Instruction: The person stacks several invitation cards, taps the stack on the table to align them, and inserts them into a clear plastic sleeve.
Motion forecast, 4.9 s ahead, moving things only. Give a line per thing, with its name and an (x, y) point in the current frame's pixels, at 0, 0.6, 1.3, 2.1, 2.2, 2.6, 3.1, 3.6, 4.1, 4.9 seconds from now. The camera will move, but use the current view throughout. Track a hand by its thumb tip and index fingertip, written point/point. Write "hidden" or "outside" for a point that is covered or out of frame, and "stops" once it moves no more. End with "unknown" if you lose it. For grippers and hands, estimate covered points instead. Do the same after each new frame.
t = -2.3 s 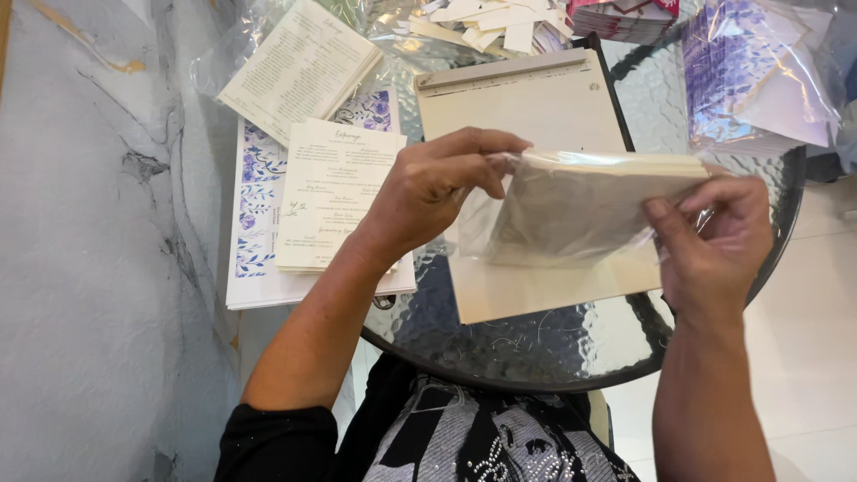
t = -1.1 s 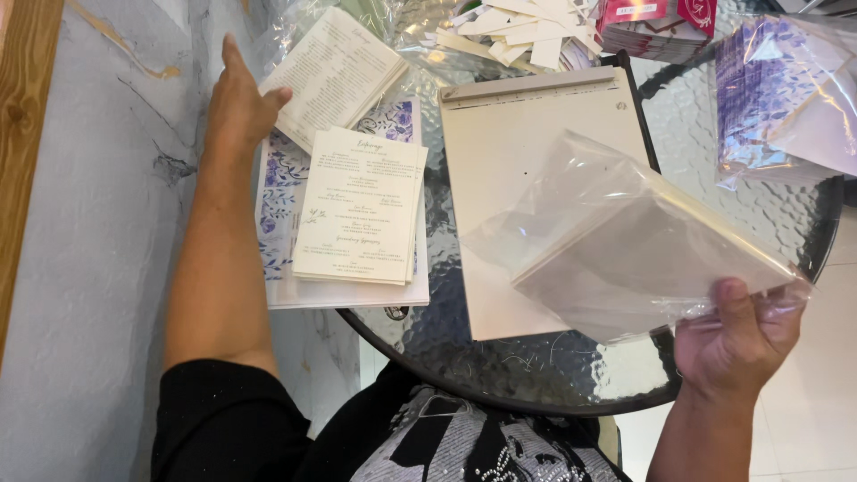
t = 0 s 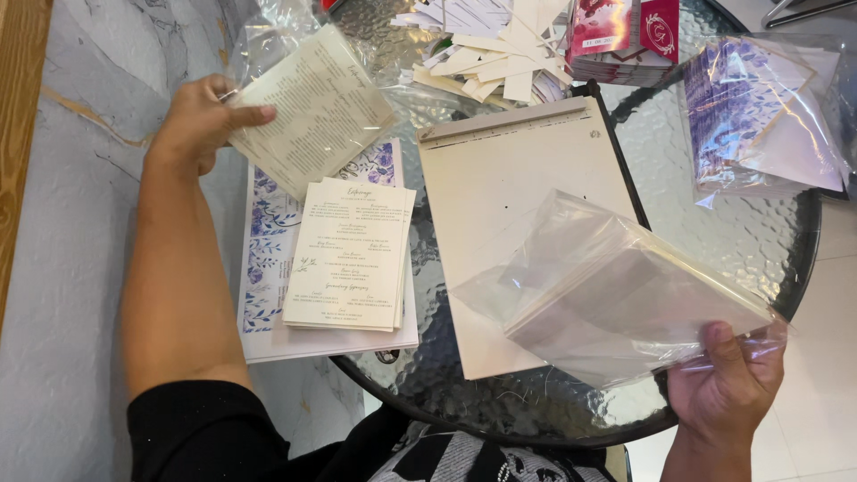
bagged stack of Details cards: (632, 301) (633, 296) (616, 268) (591, 389) (579, 411) (553, 424) (549, 394) (539, 383) (555, 309) (423, 154)
bagged stack of densely printed cream cards: (311, 112) (302, 44) (355, 73) (322, 108) stops
left hand: (275, 117)/(233, 90) (277, 62)/(257, 70) (343, 88)/(293, 89) (528, 315)/(540, 203) (529, 354)/(573, 279) (495, 385)/(518, 354) (517, 347)/(514, 333) (520, 339)/(520, 310) (486, 321)/(501, 257) (381, 184)/(375, 146)
right hand: (711, 323)/(750, 292) (712, 320)/(744, 296) (695, 282)/(727, 294) (602, 283)/(542, 273) (574, 302)/(536, 327) (605, 332)/(561, 313) (659, 392)/(654, 261) (600, 395)/(626, 276) (609, 316)/(641, 261) (642, 274)/(614, 232)

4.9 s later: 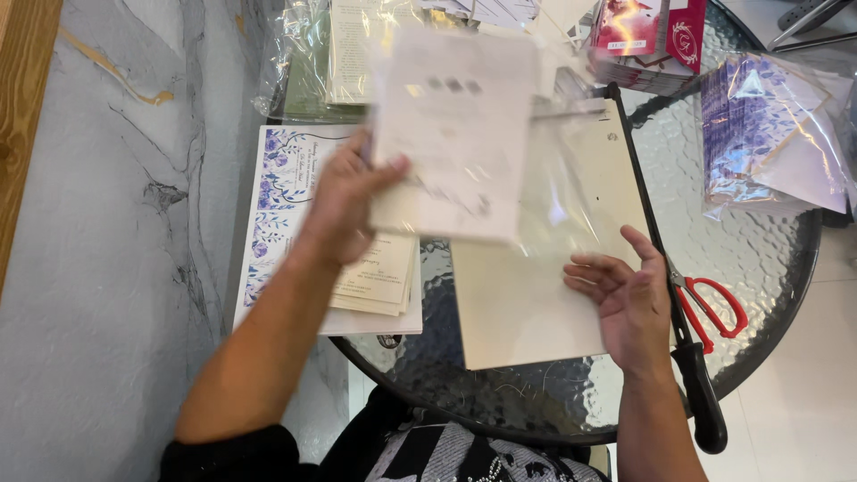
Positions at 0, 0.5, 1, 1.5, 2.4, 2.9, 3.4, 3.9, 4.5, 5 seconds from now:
bagged stack of Details cards: (451, 134) (331, 30) (341, 35) (370, 60) stops
clear plastic sleeve: hidden (460, 91) (460, 91) (460, 91) (491, 87) (476, 73) (459, 85) (477, 176) (545, 215) (588, 119)
left hand: (408, 159)/(402, 122) (300, 40)/(292, 18) (318, 57)/(286, 40) (416, 66)/(408, 49) (478, 62)/(469, 67) outside/(480, 11) outside (378, 64)/(405, 62) (426, 184)/(434, 167) (483, 104)/(495, 104)
right hand: (657, 273)/(629, 231) (631, 276)/(616, 243) (599, 283)/(595, 258) (597, 288)/(590, 272) (593, 290)/(585, 272) (596, 289)/(586, 272) (601, 279)/(592, 258) (608, 266)/(599, 215) (636, 244)/(639, 240) (681, 249)/(680, 236)

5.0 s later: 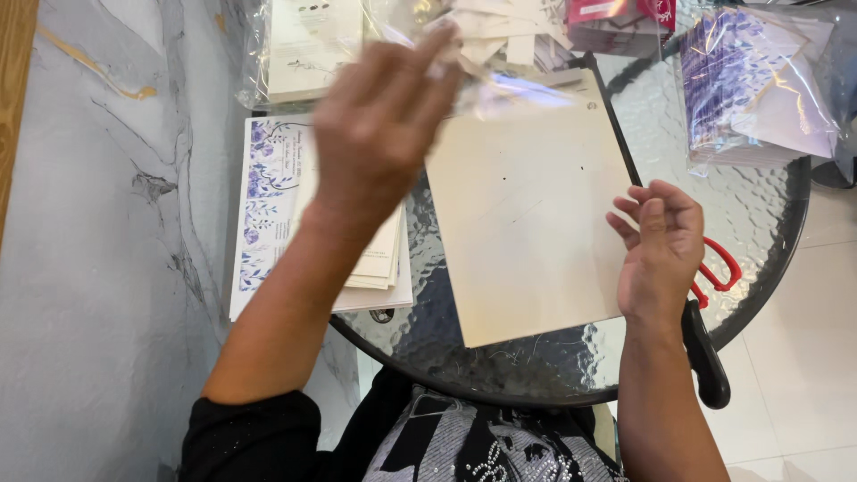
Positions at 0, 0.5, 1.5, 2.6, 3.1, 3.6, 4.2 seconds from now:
stack of cream Entourage cards: (375, 254) (375, 254) (353, 209) (392, 158) (543, 192) (551, 175) (555, 185)
clear plastic sleeve: (536, 67) (522, 188) (525, 257) stops
left hand: (437, 65)/(447, 62) (538, 270)/(543, 232) (303, 196)/(287, 192) (363, 196)/(325, 159) (486, 222)/(466, 196) (510, 226)/(428, 140) (508, 222)/(484, 161)
right hand: (655, 201)/(656, 190) (573, 254)/(581, 210) (391, 254)/(407, 211) (450, 230)/(488, 152) (545, 227)/(559, 179) (548, 225)/(645, 139) (553, 226)/(597, 156)

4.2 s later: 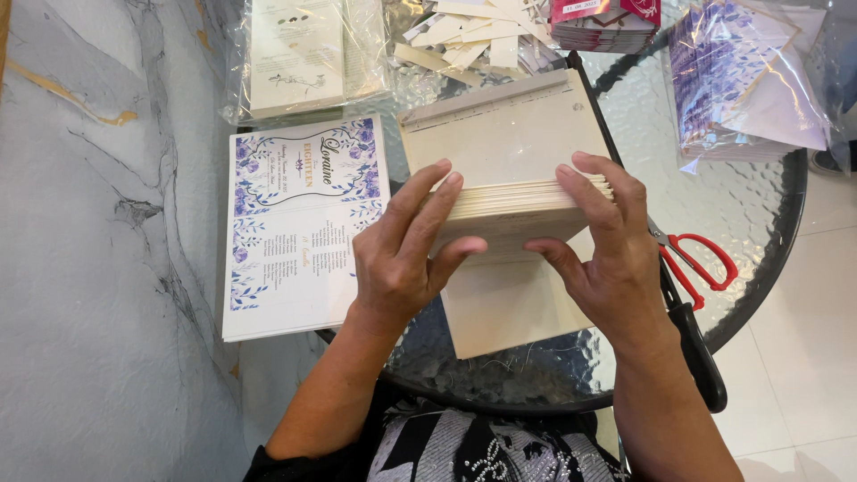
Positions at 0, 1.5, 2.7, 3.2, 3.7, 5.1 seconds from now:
stack of cream Entourage cards: (512, 217) (579, 261) (748, 363) (811, 338) (729, 324) (705, 310)
clear plastic sleeve: (503, 274) (503, 274) (505, 205) (512, 208) (508, 202) (504, 208)
left hand: (482, 241)/(455, 181) (509, 304)/(494, 250) (536, 265)/(543, 236) (529, 254)/(517, 252) (532, 226)/(526, 228) (524, 241)/(521, 246)
right hand: (531, 241)/(570, 170) (641, 324)/(613, 255) (820, 407)/(800, 317) outside/(822, 293) (805, 373)/(786, 299) (769, 356)/(749, 301)

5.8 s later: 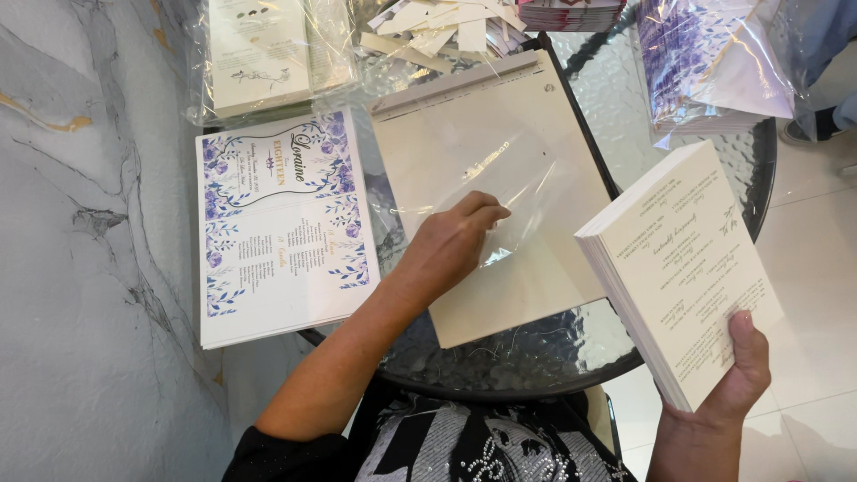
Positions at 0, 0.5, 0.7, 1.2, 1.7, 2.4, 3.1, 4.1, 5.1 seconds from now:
stack of cream Entourage cards: (683, 273) (600, 273) (593, 266) (635, 257) (594, 249) (562, 266) (548, 258) (547, 216) (505, 174)
clear plastic sleeve: (482, 194) (485, 184) (489, 176) (484, 175) (475, 185) (484, 152) (504, 173) (540, 237) (558, 131)
left hand: (478, 224)/(503, 211) (496, 223)/(512, 208) (485, 208)/(506, 191) (493, 236)/(498, 195) (476, 217)/(497, 193) (494, 193)/(498, 179) (549, 247)/(569, 226) (537, 180)/(503, 99) (438, 213)/(433, 186)
right hand: (741, 315)/(724, 262) (656, 310)/(647, 263) (632, 299)/(639, 258) (679, 301)/(674, 253) (624, 289)/(644, 255) (592, 312)/(602, 281) (570, 294)/(579, 262) (589, 257)/(587, 230) (643, 231)/(622, 161)

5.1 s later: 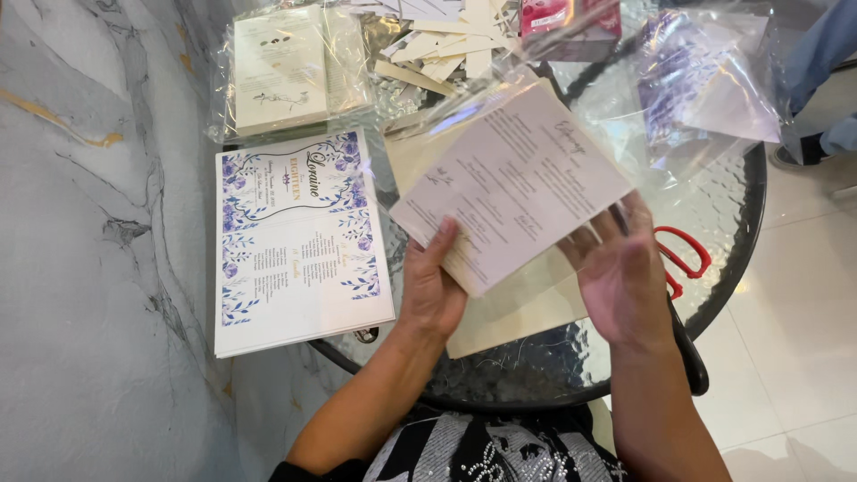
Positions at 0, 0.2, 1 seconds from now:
stack of cream Entourage cards: (513, 187) (520, 191) (519, 208)
clear plastic sleeve: (562, 147) (567, 149) (507, 174)
left hand: (450, 223)/(445, 198) (467, 239)/(461, 218) (443, 172)/(421, 172)
right hand: (644, 238)/(621, 176) (630, 186)/(639, 162) (597, 186)/(602, 157)

